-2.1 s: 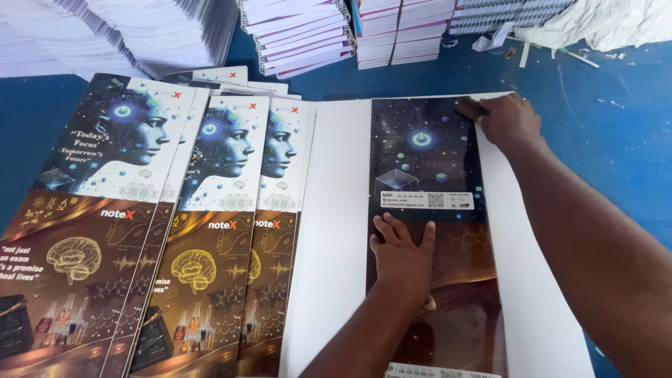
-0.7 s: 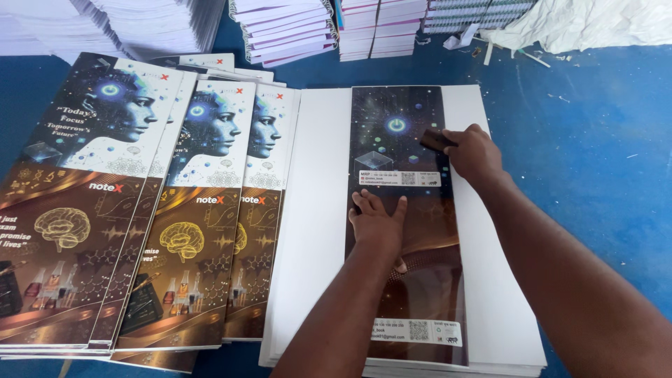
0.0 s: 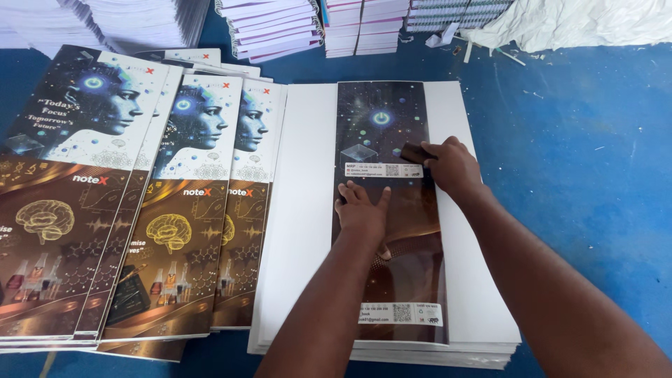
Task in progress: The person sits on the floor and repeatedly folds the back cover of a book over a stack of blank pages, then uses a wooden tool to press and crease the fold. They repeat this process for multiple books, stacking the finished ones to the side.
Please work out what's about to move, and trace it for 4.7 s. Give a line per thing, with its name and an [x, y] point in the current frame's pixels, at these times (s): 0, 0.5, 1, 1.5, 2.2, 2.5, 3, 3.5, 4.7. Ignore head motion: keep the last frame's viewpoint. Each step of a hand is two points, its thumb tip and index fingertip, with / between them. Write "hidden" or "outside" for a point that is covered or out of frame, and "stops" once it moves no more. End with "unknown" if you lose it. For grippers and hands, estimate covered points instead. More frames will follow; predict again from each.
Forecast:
wooden creasing tool: [421, 155] [420, 170] [419, 187] [420, 205] [423, 224] [424, 230] [425, 248] [425, 264] [428, 307]
right hand: [427, 161]/[424, 144] [428, 175]/[423, 157] [428, 192]/[422, 174] [429, 208]/[423, 191] [433, 228]/[426, 210] [434, 234]/[427, 215] [435, 251]/[427, 235] [437, 268]/[427, 252] [439, 311]/[425, 293]

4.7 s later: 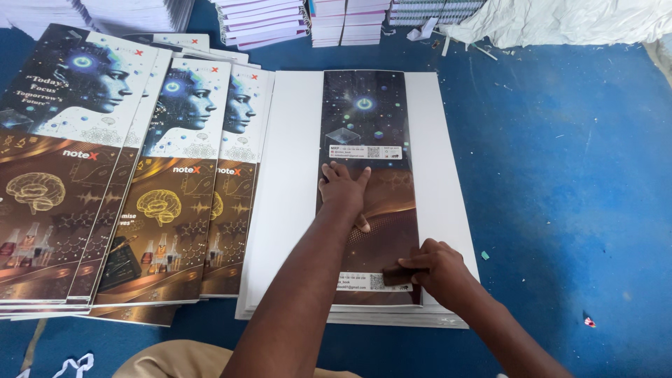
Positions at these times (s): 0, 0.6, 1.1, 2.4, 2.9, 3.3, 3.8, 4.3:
wooden creasing tool: [403, 275] [406, 297] [410, 300] [489, 221] [493, 226] stops
left hand: [364, 233]/[367, 166] [362, 233]/[366, 166] [363, 233]/[367, 166] [362, 234]/[365, 166] [363, 233]/[365, 165] [361, 233]/[363, 166] [364, 234]/[361, 173] [396, 209]/[374, 183]
right hand: [413, 280]/[401, 264] [419, 299]/[406, 284] [426, 300]/[408, 287] [500, 222]/[502, 206] [496, 213]/[502, 199] [428, 211]/[439, 196] [414, 215]/[427, 202] [422, 202]/[412, 209]

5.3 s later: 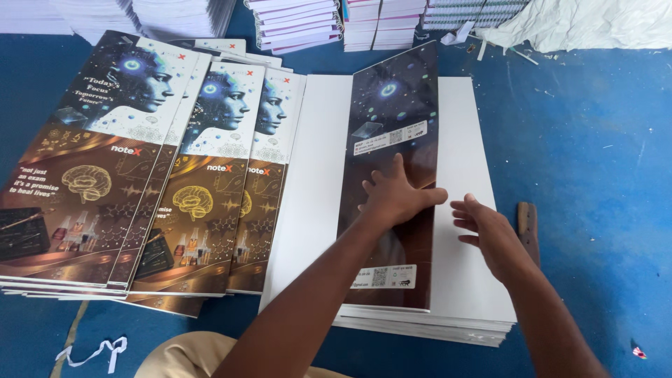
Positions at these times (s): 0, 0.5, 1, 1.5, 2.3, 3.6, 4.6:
printed notebook cover sheet: [391, 176] [374, 170] [345, 160] [309, 168] [225, 157] [208, 160] [229, 164]
left hand: [443, 200]/[396, 155] [410, 186]/[374, 148] [357, 172]/[346, 147] [293, 166]/[289, 112] [209, 154]/[208, 99] [184, 197]/[172, 170] [242, 175]/[238, 163]
right hand: [470, 198]/[455, 206] [449, 216]/[458, 210] [446, 219]/[457, 212] [445, 224]/[458, 214] [441, 226]/[455, 214] [448, 239]/[457, 215] [462, 232]/[497, 212]

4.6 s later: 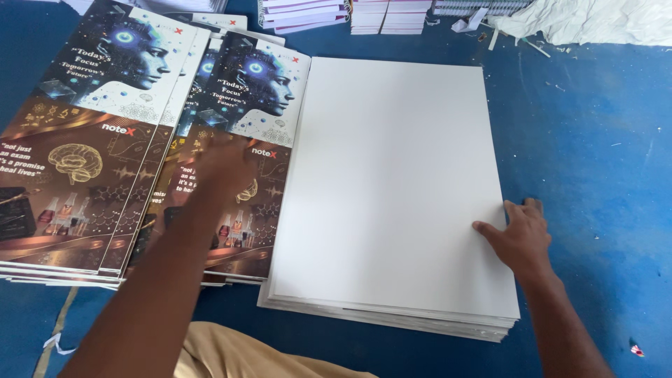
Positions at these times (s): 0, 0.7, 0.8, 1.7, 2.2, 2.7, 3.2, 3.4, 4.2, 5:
printed notebook cover sheet: [394, 175] [394, 175] [394, 175] [404, 174] [408, 175] [408, 175] [410, 176] [408, 176] [411, 178] [415, 185]
left hand: [249, 159]/[244, 146] [319, 191]/[304, 161] [319, 191]/[305, 161] [319, 191]/[305, 162] [316, 180]/[298, 156] [312, 178]/[291, 164] [411, 215]/[409, 227] [467, 262]/[462, 295] [370, 285]/[375, 284] [293, 273]/[290, 260]
right hand: [474, 226]/[510, 206] [477, 224]/[511, 207] [478, 224]/[511, 206] [501, 205]/[515, 198] [514, 203]/[515, 194] [511, 205]/[515, 197] [515, 209]/[518, 199] [514, 213]/[518, 199] [516, 219]/[524, 200] [518, 223]/[528, 201]

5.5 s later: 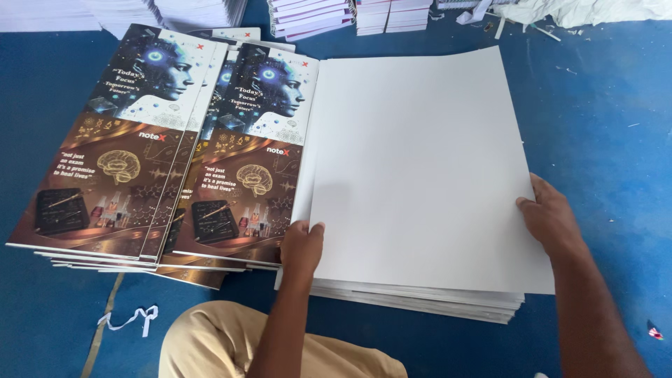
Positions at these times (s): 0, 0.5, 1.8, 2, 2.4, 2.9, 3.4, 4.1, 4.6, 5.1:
printed notebook cover sheet: [418, 168] [417, 163] [438, 166] [437, 164] [435, 164] [437, 164] [436, 160] [423, 153] [412, 150] [408, 151]
left hand: [322, 225]/[310, 225] [322, 189]/[314, 191] [351, 185]/[346, 172] [352, 186]/[349, 174] [353, 187]/[353, 181] [360, 181]/[361, 175] [355, 189]/[363, 174] [377, 162]/[360, 186] [379, 171]/[373, 180] [367, 171]/[361, 184]
right hand: [519, 198]/[526, 175] [519, 194]/[524, 170] [510, 156]/[530, 147] [518, 151]/[512, 138] [488, 170]/[493, 142] [464, 175]/[483, 146] [440, 183]/[471, 148] [406, 186]/[436, 148] [394, 186]/[421, 149] [426, 155]/[441, 137]

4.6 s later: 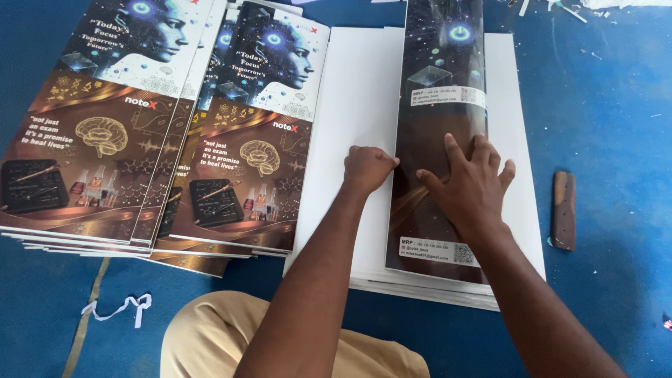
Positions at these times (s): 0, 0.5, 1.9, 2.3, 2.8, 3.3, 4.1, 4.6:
left hand: [398, 159]/[390, 169] [386, 160]/[379, 173] [377, 160]/[369, 141] [375, 159]/[369, 141] [376, 160]/[369, 141] [378, 161]/[369, 141] [386, 165]/[369, 142] [377, 164]/[370, 142]
right hand: [420, 176]/[451, 138] [459, 145]/[473, 126] [451, 152]/[469, 122] [450, 153]/[468, 122] [451, 153]/[468, 123] [450, 152]/[467, 122] [451, 151]/[468, 122] [445, 155]/[463, 125]

